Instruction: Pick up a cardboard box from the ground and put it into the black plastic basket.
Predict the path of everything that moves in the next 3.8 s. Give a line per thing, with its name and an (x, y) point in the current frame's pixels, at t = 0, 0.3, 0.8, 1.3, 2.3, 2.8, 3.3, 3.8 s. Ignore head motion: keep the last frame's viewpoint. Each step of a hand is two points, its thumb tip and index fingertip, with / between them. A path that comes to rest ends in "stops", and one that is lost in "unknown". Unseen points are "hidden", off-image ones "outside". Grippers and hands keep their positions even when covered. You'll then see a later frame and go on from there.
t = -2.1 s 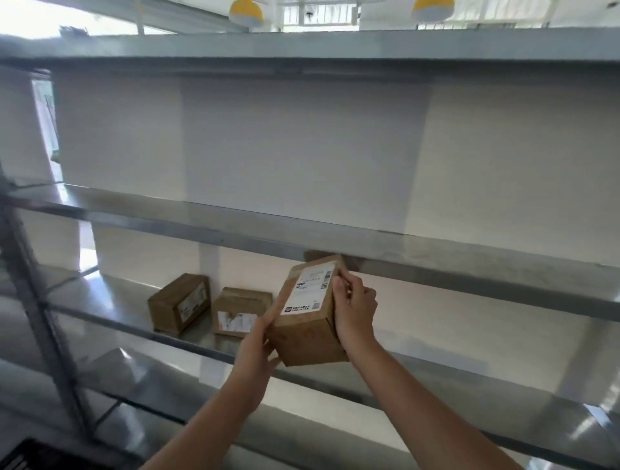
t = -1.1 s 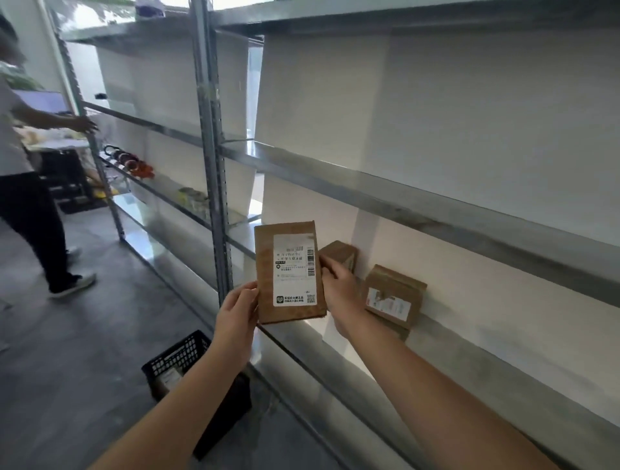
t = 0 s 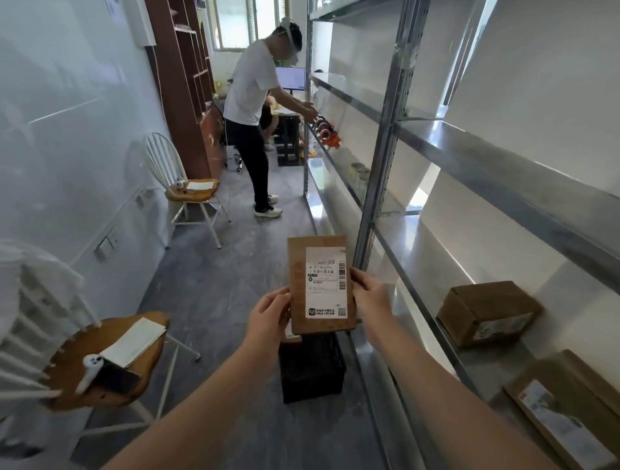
cardboard box with white printed label: (321, 284) (293, 263) (276, 233) (275, 231) (292, 210) (294, 212) (281, 190) (278, 196)
left hand: (289, 297)/(294, 293) (267, 274)/(272, 270) (255, 243)/(260, 240) (254, 241)/(258, 237) (272, 219)/(274, 217) (275, 220)/(277, 220) (264, 200)/(267, 199) (263, 206)/(266, 205)
right hand: (347, 277)/(347, 267) (320, 261)/(320, 253) (302, 230)/(303, 225) (299, 230)/(301, 224) (308, 209)/(307, 207) (309, 212)/(308, 208) (297, 190)/(297, 186) (293, 194)/(295, 192)

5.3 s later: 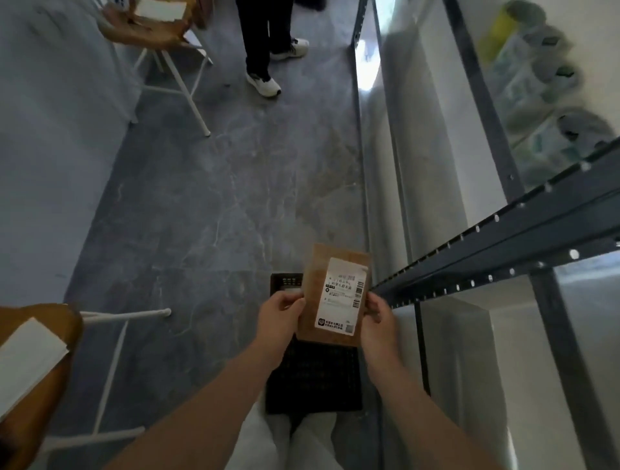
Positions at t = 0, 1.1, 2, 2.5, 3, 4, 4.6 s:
cardboard box with white printed label: (334, 296) (324, 304) (328, 309) (328, 309) (328, 309) hidden hidden
left hand: (302, 302)/(305, 299) (315, 313)/(319, 308) (322, 287)/(324, 282) (316, 195)/(302, 148) unknown
right hand: (364, 313)/(362, 294) (330, 321)/(340, 296) (332, 281)/(337, 271) (371, 171)/(391, 136) unknown

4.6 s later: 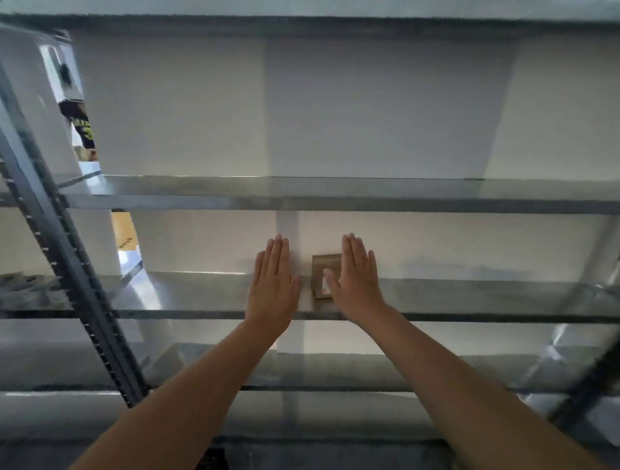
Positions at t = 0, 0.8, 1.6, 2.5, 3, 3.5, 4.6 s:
left hand: (296, 269)/(283, 241) (612, 331)/(610, 287) (583, 339)/(591, 308) outside outside outside outside
right hand: (328, 264)/(347, 234) outside outside outside outside outside outside

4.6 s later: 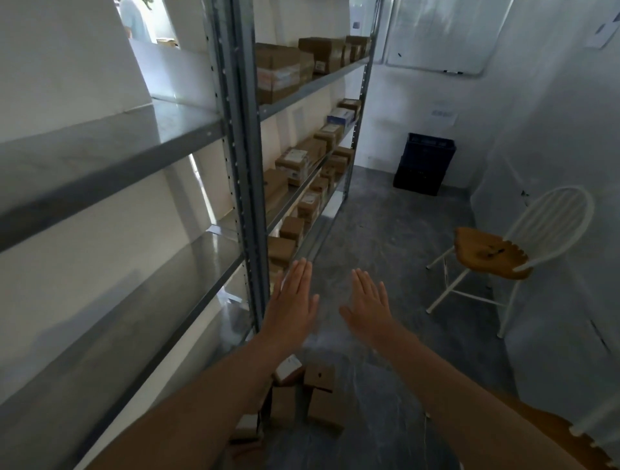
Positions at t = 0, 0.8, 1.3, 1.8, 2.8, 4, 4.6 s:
cardboard box with scribbled label marked 7786: (326, 408) (326, 408) (326, 408) (326, 408) (326, 408) (311, 356) (295, 276)
left hand: (316, 290)/(307, 258) (340, 273)/(328, 251) (341, 271)/(329, 252) (326, 281)/(317, 266) (316, 382)/(305, 378) (298, 355)/(302, 356) (266, 291)/(277, 294)
right hand: (342, 300)/(356, 267) (364, 277)/(369, 254) (359, 278)/(363, 259) (347, 286)/(352, 271) (345, 372)/(346, 360) (332, 350)/(328, 347) (324, 253)/(320, 259)

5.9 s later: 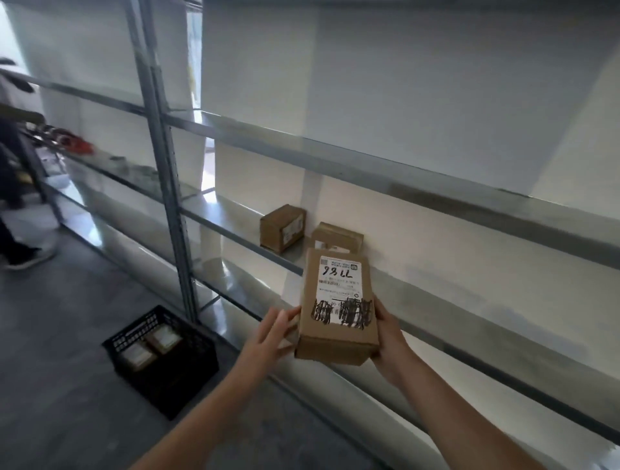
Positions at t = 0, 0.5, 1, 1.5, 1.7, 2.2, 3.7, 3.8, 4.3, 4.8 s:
cardboard box with scribbled label marked 7786: (338, 305) (222, 269) (179, 205) (159, 209) (148, 200) (84, 196) (101, 220) (104, 232) (139, 312) (161, 363)
left hand: (295, 317)/(301, 316) (217, 306)/(168, 255) (180, 225)/(142, 222) (134, 211)/(110, 199) (128, 202)/(116, 195) (52, 197)/(66, 201) (85, 223)/(76, 221) (88, 235)/(80, 234) (126, 324)/(119, 320) (153, 376)/(145, 376)
right hand: (365, 298)/(348, 292) (266, 242)/(249, 246) (213, 193)/(211, 199) (215, 195)/(188, 196) (187, 189)/(166, 188) (105, 189)/(97, 188) (116, 211)/(108, 222) (122, 226)/(114, 233) (154, 303)/(149, 306) (172, 354)/(169, 352)

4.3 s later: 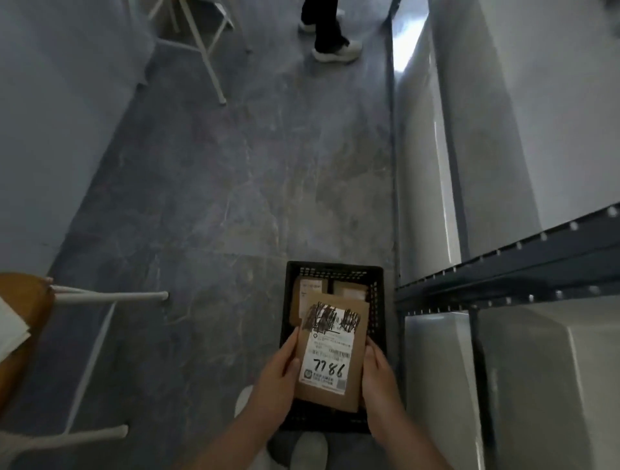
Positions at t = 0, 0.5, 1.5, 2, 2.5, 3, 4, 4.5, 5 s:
cardboard box with scribbled label marked 7786: (330, 351) (311, 370) (302, 352) (302, 352) hidden hidden hidden hidden hidden
left hand: (296, 358)/(298, 328) (291, 377)/(287, 357) (331, 336)/(322, 311) (356, 169)/(325, 132) unknown
right hand: (368, 346)/(359, 333) (332, 370)/(332, 356) (332, 324)/(337, 304) (510, 179)/(544, 97) unknown

